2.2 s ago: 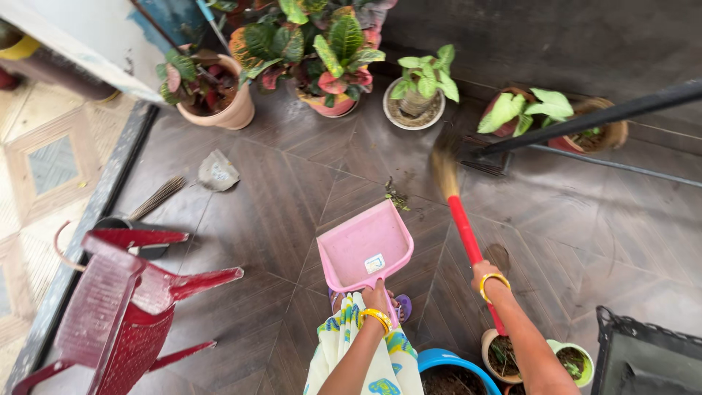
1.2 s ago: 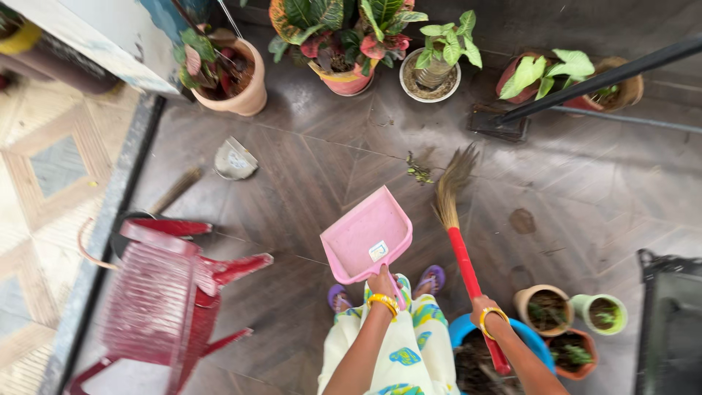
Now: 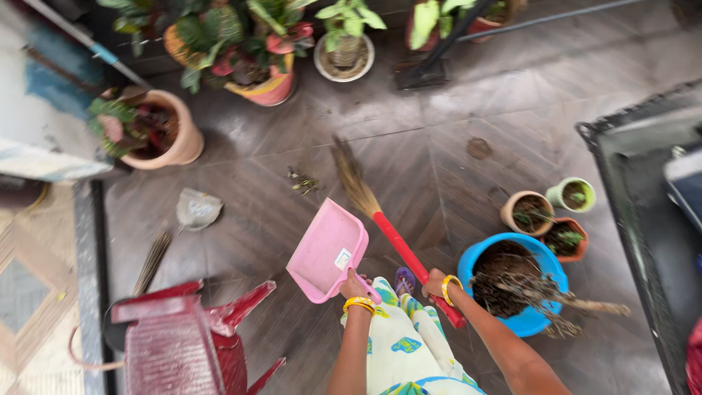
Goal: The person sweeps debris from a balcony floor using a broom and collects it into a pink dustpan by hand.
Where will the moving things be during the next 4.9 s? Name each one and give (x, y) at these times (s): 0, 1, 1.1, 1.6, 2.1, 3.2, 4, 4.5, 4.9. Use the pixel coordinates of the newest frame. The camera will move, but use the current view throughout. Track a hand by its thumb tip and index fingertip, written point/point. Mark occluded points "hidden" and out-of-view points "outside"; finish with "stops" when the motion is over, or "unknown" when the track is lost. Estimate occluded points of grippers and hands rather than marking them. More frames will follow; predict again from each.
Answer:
pink plastic dustpan: (328, 252) (376, 253) (367, 256) (334, 276) (315, 280) (261, 257) (299, 181) (281, 201) (280, 203)
grass broom with red handle: (391, 234) (495, 280) (475, 283) (397, 270) (433, 298) (386, 217) (377, 145) (355, 144) (341, 151)
left hand: (349, 265)/(355, 268) (394, 279)/(394, 284) (381, 287)/(381, 293) (350, 300)/(351, 304) (338, 301)/(340, 307) (288, 270)/(291, 276) (329, 188)/(334, 194) (312, 204)/(317, 211) (312, 204)/(316, 207)
right hand: (421, 294)/(426, 288) (475, 330)/(479, 331) (463, 334)/(467, 334) (413, 340)/(416, 335) (416, 347)/(422, 346) (388, 265)/(392, 263) (425, 193)/(424, 180) (391, 178)/(391, 172) (395, 181)/(390, 171)

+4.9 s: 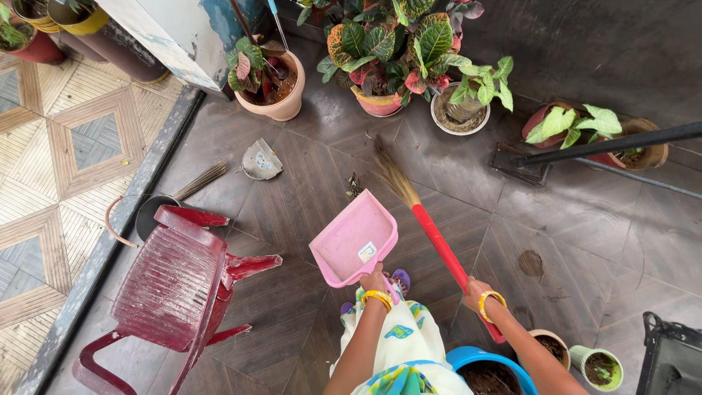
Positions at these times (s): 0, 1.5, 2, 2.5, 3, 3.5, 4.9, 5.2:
pink plastic dustpan: (354, 240) (384, 180) (384, 176) (371, 216) (352, 235) (328, 276) (426, 328) (457, 354)
grass broom with red handle: (434, 233) (455, 99) (467, 100) (461, 157) (451, 172) (391, 199) (445, 221) (428, 249)
left hand: (380, 261)/(381, 264) (409, 186)/(412, 192) (411, 183)/(414, 188) (401, 224)/(403, 228) (386, 239)/(385, 241) (363, 271)/(361, 274) (448, 311)/(452, 304) (478, 332)/(481, 327)
right hand: (466, 296)/(467, 283) (453, 137)/(457, 137) (485, 146)/(487, 141) (501, 189)/(497, 183) (480, 214)/(484, 210) (441, 224)/(438, 219) (477, 244)/(479, 239) (465, 268)/(466, 262)

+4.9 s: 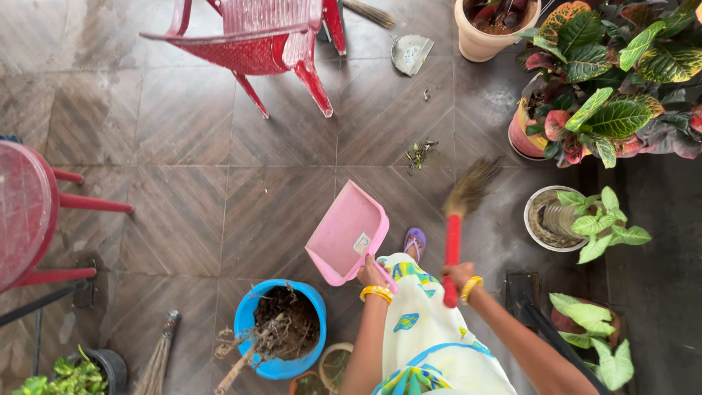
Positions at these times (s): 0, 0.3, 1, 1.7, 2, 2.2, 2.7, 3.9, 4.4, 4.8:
pink plastic dustpan: (348, 235) (333, 265) (367, 274) (389, 321) (376, 348) (356, 361) (386, 373) (448, 325) (417, 289) (383, 284)
grass broom with red handle: (453, 233) (420, 222) (483, 229) (440, 293) (457, 279) (453, 272) (489, 345) (504, 287) (460, 299) (434, 268)
left hand: (368, 252)/(374, 255) (356, 280)/(360, 284) (399, 282)/(408, 286) (419, 330)/(423, 334) (405, 353)/(411, 357) (384, 357)/(388, 362) (414, 374)/(418, 383) (481, 346)/(483, 349) (438, 314)/(443, 315) (405, 304)/(409, 306)
right hand: (438, 267)/(443, 269) (411, 261)/(416, 261) (487, 275)/(490, 277) (501, 336)/(497, 330) (492, 333)/(497, 337) (496, 338)/(502, 340) outside (561, 348)/(563, 340) (499, 309)/(486, 294) (474, 298)/(476, 291)

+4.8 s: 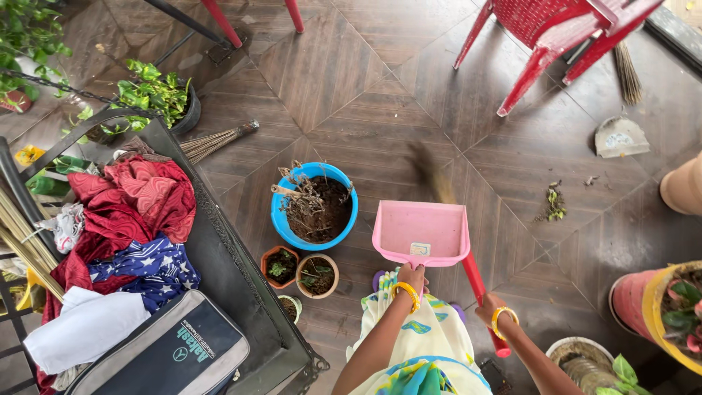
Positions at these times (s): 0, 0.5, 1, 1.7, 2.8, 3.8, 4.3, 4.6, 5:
pink plastic dustpan: (421, 234) (405, 199) (376, 196) (395, 173) (335, 211) (349, 218) (374, 219) (399, 216) (416, 207)
grass broom with red handle: (468, 261) (405, 168) (394, 161) (465, 158) (459, 208) (421, 199) (466, 214) (507, 217) (483, 217)
left hand: (423, 262)/(423, 266) (413, 228)/(414, 234) (393, 225)/(398, 227) (408, 199)/(412, 204) (341, 240)/(345, 244) (362, 242)/(366, 247) (387, 245)/(392, 250) (410, 244)/(415, 250) (426, 238)/(429, 244)
right hand: (478, 307)/(483, 306) (465, 242)/(464, 228) (416, 212)/(421, 213) (456, 200)/(461, 203) (434, 235)/(438, 238) (407, 254)/(411, 255) (455, 258)/(458, 262) (486, 262)/(489, 264) (468, 251)/(472, 256)

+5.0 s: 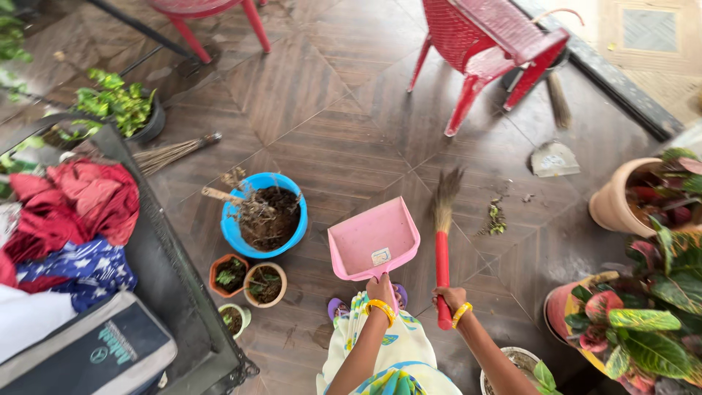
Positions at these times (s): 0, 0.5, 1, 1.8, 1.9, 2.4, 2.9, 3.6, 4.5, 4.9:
pink plastic dustpan: (374, 241) (352, 220) (343, 206) (332, 154) (335, 156) (351, 137) (325, 125) (299, 132) (320, 99) (324, 71)
grass broom with red handle: (442, 248) (397, 207) (417, 181) (374, 152) (370, 130) (421, 95) (383, 92) (377, 110) (389, 68) (370, 39)
left hand: (386, 273)/(389, 280) (371, 247)/(375, 251) (358, 230)/(361, 236) (352, 172)/(355, 177) (355, 175)/(359, 179) (371, 151)/(376, 156) (345, 145)/(349, 147) (316, 150)/(321, 155) (339, 111)/(343, 114) (345, 80)/(349, 82)
right hand: (429, 284)/(434, 289) (408, 263)/(413, 260) (409, 220)/(413, 224) (389, 176)/(393, 175) (393, 166)/(397, 164) (420, 134)/(424, 135) (384, 133)/(388, 137) (371, 146)/(374, 148) (392, 106)/(395, 108) (380, 74)/(384, 76)

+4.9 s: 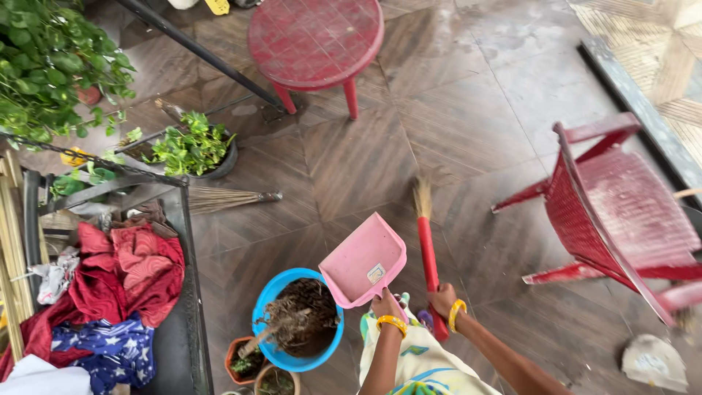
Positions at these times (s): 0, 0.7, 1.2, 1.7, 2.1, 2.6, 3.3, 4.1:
pink plastic dustpan: (363, 262) (296, 240) (314, 227) (382, 201) (368, 201) (356, 177) (360, 113) (399, 59)
grass broom with red handle: (427, 244) (346, 199) (404, 186) (454, 198) (440, 194) (419, 168) (424, 114) (477, 85)
left hand: (383, 284)/(387, 287) (320, 257)/(326, 259) (336, 244)/(342, 246) (394, 228)/(397, 235) (384, 221)/(387, 230) (368, 204)/(372, 207) (366, 138)/(368, 145) (403, 83)/(403, 91)
right hand: (427, 294)/(431, 296) (361, 238)/(364, 235) (398, 226)/(404, 227) (434, 223)/(438, 227) (426, 225)/(429, 228) (411, 204)/(415, 205) (405, 154)/(408, 156) (440, 112)/(441, 117)

